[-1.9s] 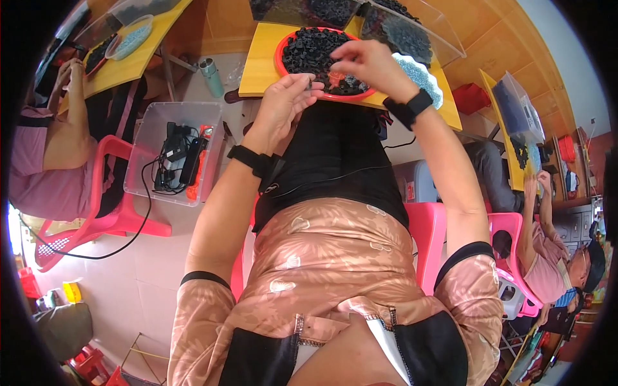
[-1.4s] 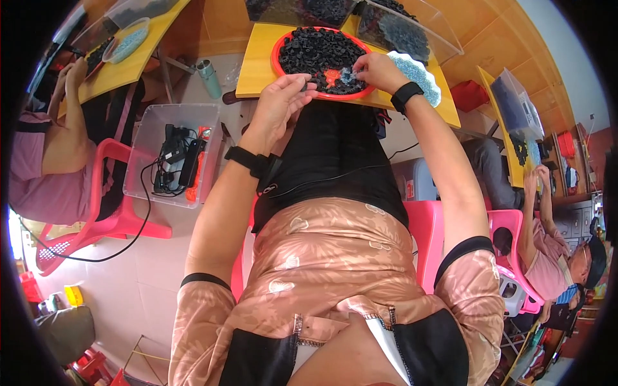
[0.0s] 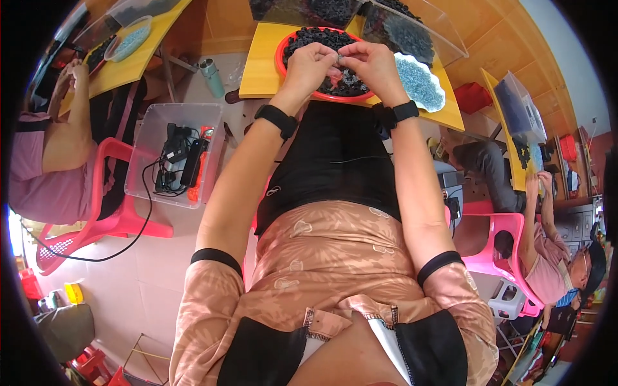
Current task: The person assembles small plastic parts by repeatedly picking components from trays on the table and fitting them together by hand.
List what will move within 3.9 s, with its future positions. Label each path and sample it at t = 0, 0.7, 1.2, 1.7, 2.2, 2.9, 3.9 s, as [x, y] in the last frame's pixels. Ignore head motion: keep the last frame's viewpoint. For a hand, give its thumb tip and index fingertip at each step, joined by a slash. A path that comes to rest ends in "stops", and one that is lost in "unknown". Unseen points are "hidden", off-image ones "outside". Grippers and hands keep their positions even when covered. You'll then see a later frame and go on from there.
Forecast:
left hand: [336, 56]/[338, 58] [335, 68]/[333, 64] [328, 60]/[326, 56] [329, 61]/[329, 58] [332, 65]/[332, 64] [327, 58]/[329, 69] [334, 64]/[332, 64]
right hand: [344, 60]/[343, 52] [341, 67]/[338, 68] [345, 65]/[343, 59] [344, 62]/[340, 60] [343, 65]/[340, 65] [346, 64]/[344, 56] [347, 61]/[343, 64]

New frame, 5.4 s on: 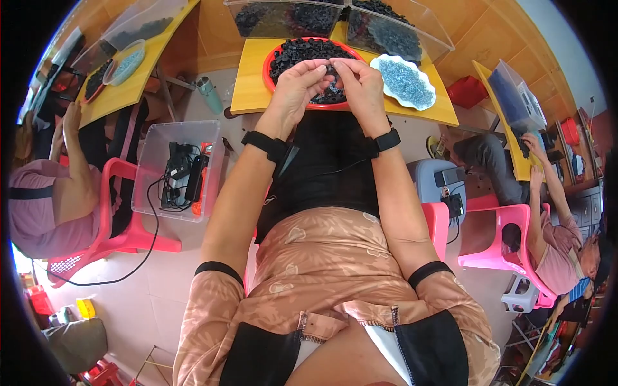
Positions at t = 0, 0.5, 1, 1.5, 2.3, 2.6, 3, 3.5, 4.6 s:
small black plastic housing: [329, 69] [328, 68] [303, 47] [273, 61] [283, 83] [290, 84] [300, 88] [306, 94] [307, 96]
small black plastic cap: hidden hidden hidden hidden hidden [303, 68] [308, 82] [309, 91] [309, 94]
left hand: [321, 67]/[326, 62] [318, 67]/[323, 63] [293, 48]/[301, 43] [263, 66]/[270, 58] [272, 85]/[278, 78] [279, 86]/[284, 78] [288, 90]/[295, 81] [297, 95]/[304, 83] [301, 98]/[303, 88]
right hand: [337, 66]/[334, 66] [337, 68]/[332, 59] [350, 70]/[348, 64] [326, 78]/[324, 76] [324, 77]/[325, 73] [309, 71]/[306, 69] [315, 86]/[312, 80] [317, 92]/[315, 89] [319, 100]/[317, 100]

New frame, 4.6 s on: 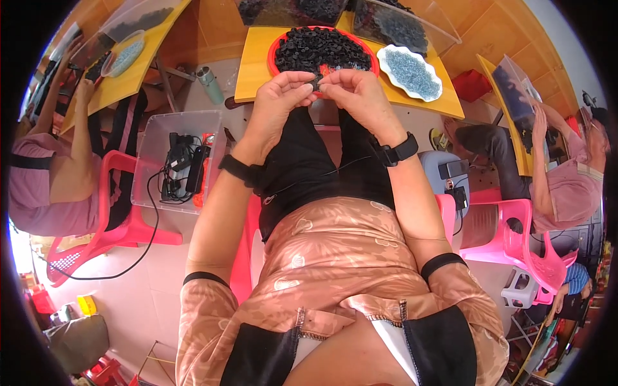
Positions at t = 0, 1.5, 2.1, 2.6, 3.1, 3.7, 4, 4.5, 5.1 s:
small black plastic housing: [315, 84] [327, 96] hidden hidden hidden hidden hidden hidden hidden
small black plastic cap: [317, 82] [329, 95] hidden hidden hidden hidden hidden hidden hidden
small black plastic housing: hidden hidden hidden hidden hidden [327, 58] [304, 85] [303, 89] [315, 62]
left hand: [308, 86]/[310, 76] [324, 97]/[326, 91] [317, 97]/[316, 90] [306, 88]/[310, 87] [304, 86]/[310, 85] [303, 83]/[306, 84] [298, 80]/[304, 78] [298, 81]/[304, 81] [314, 64]/[318, 63]
right hand: [327, 88]/[325, 88] [334, 99]/[331, 99] [415, 5]/[407, 7] [346, 53]/[346, 47] [350, 53]/[346, 54] [329, 62]/[334, 56] [316, 84]/[315, 80] [332, 72]/[343, 67] [336, 61]/[335, 62]

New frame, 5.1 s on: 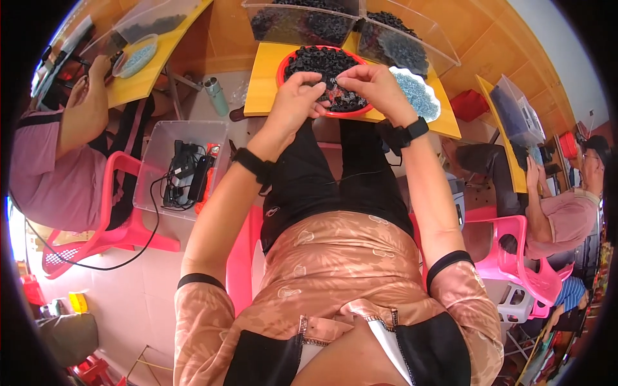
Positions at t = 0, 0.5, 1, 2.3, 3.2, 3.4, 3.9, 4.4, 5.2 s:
small black plastic housing: [323, 82] [329, 83] [334, 83] [339, 86] [294, 80] [297, 86] [296, 86] [297, 86] [303, 88]
left hand: [322, 84]/[325, 83] [332, 72]/[333, 76] [331, 82]/[330, 86] [335, 81]/[338, 83] [286, 83]/[293, 73] [289, 89]/[295, 79] [288, 88]/[294, 79] [288, 89]/[295, 80] [295, 89]/[301, 81]
right hand: [342, 82]/[341, 83] [340, 77]/[340, 74] [343, 83]/[342, 87] [347, 87]/[347, 89] [335, 89]/[333, 89] [332, 90]/[330, 90] [323, 87]/[332, 78] [336, 84]/[340, 82] [323, 83]/[323, 83]

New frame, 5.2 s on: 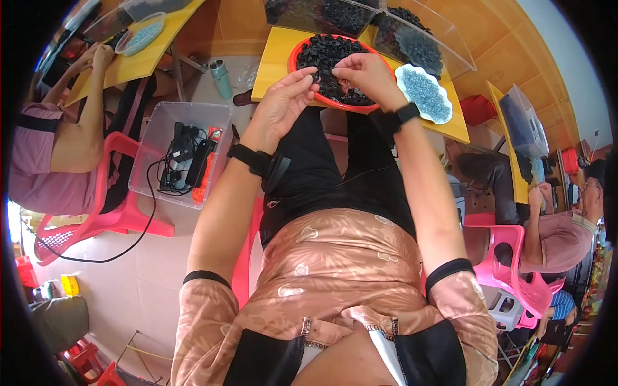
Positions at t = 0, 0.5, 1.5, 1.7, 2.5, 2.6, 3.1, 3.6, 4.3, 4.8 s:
small black plastic housing: [316, 77] [329, 86] [332, 95] [333, 92] [348, 117] [347, 119] hidden hidden hidden hidden
small black plastic cap: [334, 70] [333, 83] [334, 94] [335, 91] [350, 116] [349, 118] hidden hidden hidden hidden
small black plastic housing: hidden hidden hidden hidden hidden hidden hidden hidden [335, 68] [316, 80]
left hand: [307, 77]/[313, 70] [318, 86]/[325, 77] [328, 95]/[331, 92] [329, 93]/[332, 88] [345, 115]/[347, 112] [344, 117]/[347, 115] [347, 102]/[342, 86] [311, 84]/[310, 80] [313, 81]/[312, 78] [311, 81]/[313, 75]
right hand: [336, 73]/[337, 73] [340, 86]/[336, 84] [340, 96]/[335, 99] [341, 94]/[338, 95] [355, 120]/[352, 114] [350, 123]/[350, 116] [387, 72]/[385, 71] [374, 45]/[376, 48] [337, 68]/[343, 69] [334, 81]/[339, 81]

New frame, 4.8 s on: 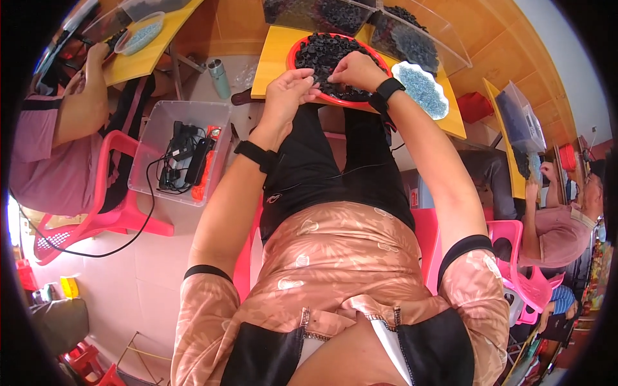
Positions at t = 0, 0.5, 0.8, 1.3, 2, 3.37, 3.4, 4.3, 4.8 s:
small black plastic housing: [315, 77] [317, 77] [321, 80] [330, 93] [310, 70] [325, 81] [325, 81] [334, 90] [335, 91]
small black plastic cap: hidden hidden hidden hidden hidden [332, 75] [331, 75] [336, 89] [337, 90]
left hand: [310, 79]/[312, 73] [310, 77]/[317, 72] [314, 80]/[318, 73] [323, 89]/[332, 87] [301, 71]/[310, 64] [316, 80]/[323, 75] [317, 80]/[323, 75] [329, 91]/[332, 87] [330, 91]/[333, 86]
right hand: [332, 79]/[337, 79] [339, 70]/[338, 72] [333, 82]/[327, 73] [337, 94]/[333, 83] [350, 73]/[351, 72] [340, 74]/[332, 74] [339, 75]/[331, 75] [344, 92]/[342, 96] [346, 92]/[341, 92]

